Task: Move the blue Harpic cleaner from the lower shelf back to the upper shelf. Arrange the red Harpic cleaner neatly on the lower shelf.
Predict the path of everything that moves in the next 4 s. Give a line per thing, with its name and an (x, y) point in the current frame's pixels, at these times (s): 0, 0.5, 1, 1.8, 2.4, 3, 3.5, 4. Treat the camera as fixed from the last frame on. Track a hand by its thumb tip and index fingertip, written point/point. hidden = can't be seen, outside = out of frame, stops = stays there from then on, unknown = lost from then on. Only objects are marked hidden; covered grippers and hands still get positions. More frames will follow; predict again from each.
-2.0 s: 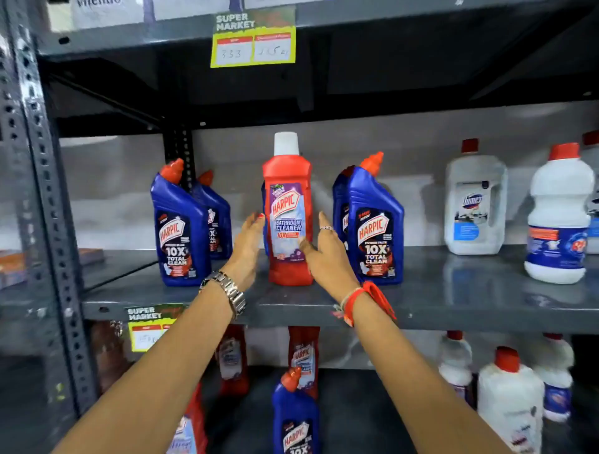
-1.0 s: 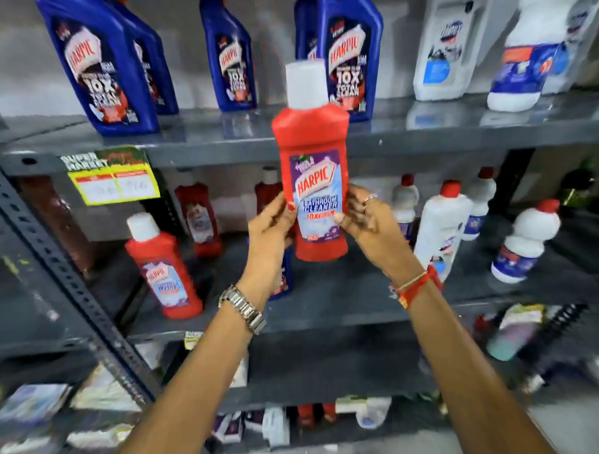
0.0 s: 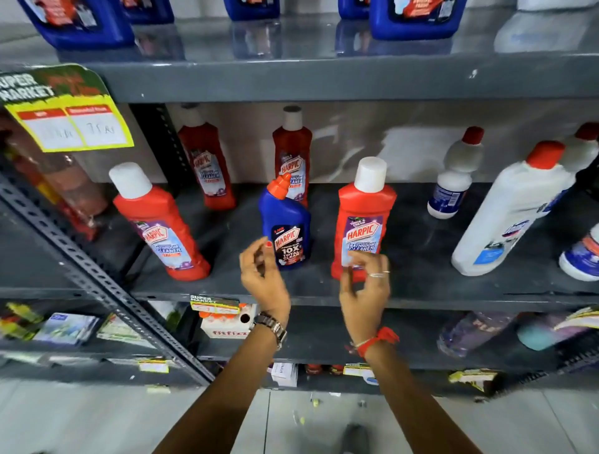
red Harpic bathroom cleaner bottle: (363, 225) (363, 225) (363, 225) (363, 225) (363, 225) (351, 230) (293, 231) (292, 224)
blue Harpic toilet cleaner bottle: (285, 226) (284, 232) (261, 199) outside outside stops
left hand: (267, 247)/(265, 238) (266, 245)/(268, 238) (229, 211)/(234, 196) outside (225, 97)/(210, 50) (328, 237)/(330, 226) (271, 239)/(275, 227) (175, 80)/(156, 30)
right hand: (351, 267)/(349, 251) (301, 253)/(306, 229) (286, 226)/(294, 195) outside (402, 92)/(403, 55) (365, 245)/(362, 228) (308, 243)/(312, 225) (341, 102)/(345, 62)

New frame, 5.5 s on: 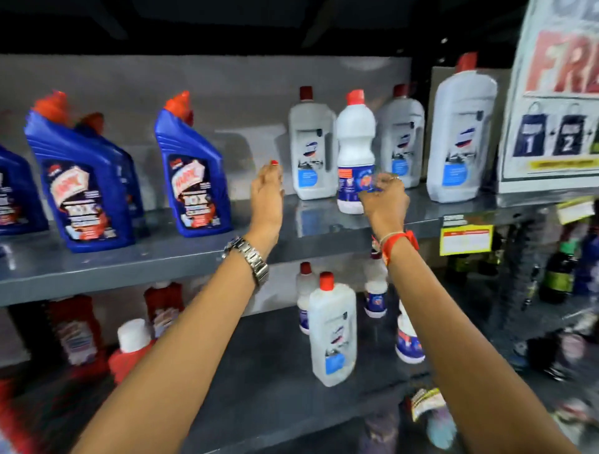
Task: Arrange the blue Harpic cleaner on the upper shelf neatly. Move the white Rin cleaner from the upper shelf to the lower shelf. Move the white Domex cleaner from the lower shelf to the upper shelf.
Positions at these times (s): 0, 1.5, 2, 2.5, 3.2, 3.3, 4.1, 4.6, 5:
white Rin bottle with red cap: (356, 154) (288, 338) (265, 360) (274, 359) stops
white Domex bottle with handle: (332, 330) (332, 330) (332, 330) (334, 325) (359, 338) (368, 325) (364, 126) (349, 143) (356, 189)
left hand: (277, 168)/(290, 165) (295, 352)/(271, 333) (267, 375)/(253, 358) (327, 339)/(305, 326) (353, 341)/(344, 334) (369, 331)/(352, 318) (347, 115)/(354, 125) (333, 134)/(342, 139) (279, 229)/(281, 212)
right hand: (359, 192)/(369, 185) (286, 391)/(290, 346) (269, 404)/(275, 367) (353, 342)/(361, 321) (388, 356)/(387, 352) (396, 340)/(395, 333) (393, 151)/(394, 145) (377, 166)/(379, 154) (386, 257)/(379, 242)

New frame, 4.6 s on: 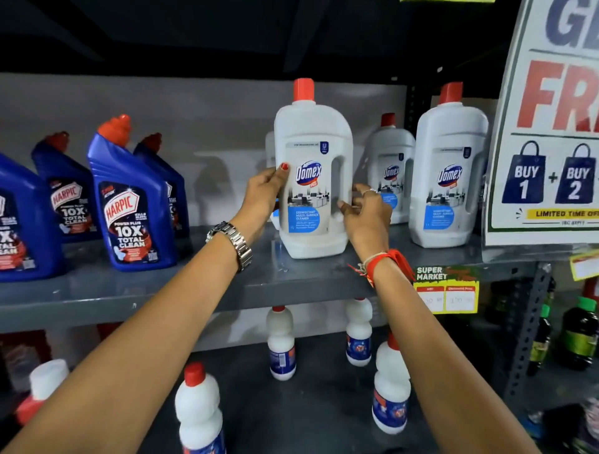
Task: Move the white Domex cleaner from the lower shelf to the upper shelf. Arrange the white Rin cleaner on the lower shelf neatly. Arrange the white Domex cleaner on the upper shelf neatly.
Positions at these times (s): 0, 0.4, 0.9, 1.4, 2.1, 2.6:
white Rin bottle with red cap: (199, 417) (199, 417) (197, 423) (275, 406) (302, 418) (302, 418)
white Domex bottle with handle: (313, 176) (311, 230) (311, 230) (311, 230) (311, 230) (312, 175)
left hand: (287, 167)/(299, 172) (191, 280)/(198, 258) (176, 422)/(185, 416) (264, 411)/(266, 417) (280, 359)/(272, 338) (286, 183)/(297, 198)
right hand: (343, 203)/(348, 190) (335, 317)/(325, 299) outside/(219, 427) (285, 444)/(289, 417) (344, 359)/(343, 335) (333, 209)/(346, 208)

